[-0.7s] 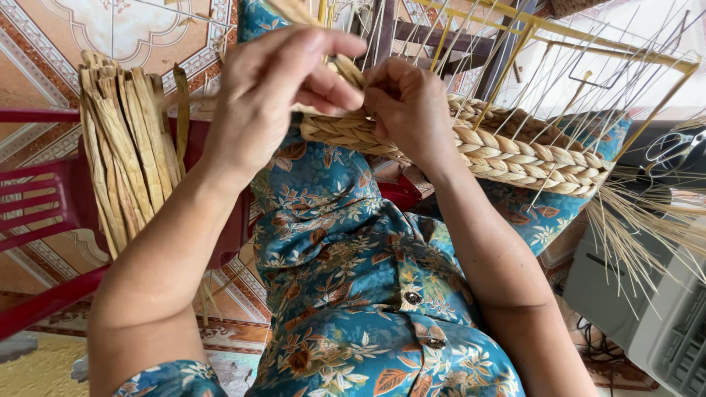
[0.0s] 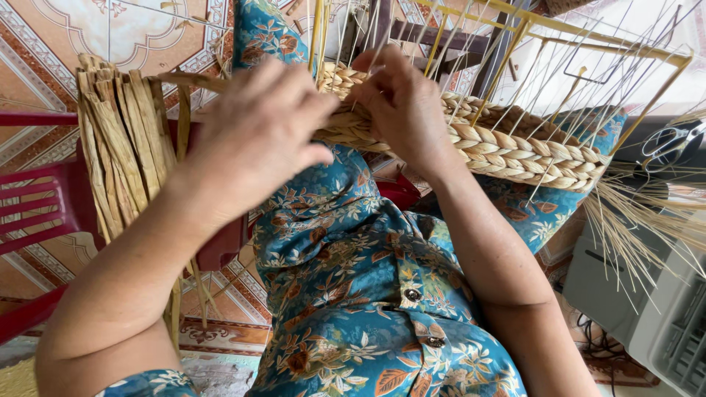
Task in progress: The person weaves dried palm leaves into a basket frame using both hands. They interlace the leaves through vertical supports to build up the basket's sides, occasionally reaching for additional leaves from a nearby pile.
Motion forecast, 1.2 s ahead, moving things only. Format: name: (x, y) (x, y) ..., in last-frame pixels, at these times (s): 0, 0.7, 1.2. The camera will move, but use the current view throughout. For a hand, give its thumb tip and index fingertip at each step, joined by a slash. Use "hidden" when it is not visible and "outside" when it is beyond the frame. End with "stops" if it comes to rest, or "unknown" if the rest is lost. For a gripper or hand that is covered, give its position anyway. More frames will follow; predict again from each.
dried palm leaf strand: (221, 86) (332, 41) (236, 71)
left hand: (315, 142)/(317, 91) (333, 67)/(328, 70) (300, 88)/(286, 92)
right hand: (364, 81)/(367, 71) (349, 89)/(352, 80) (339, 87)/(331, 84)

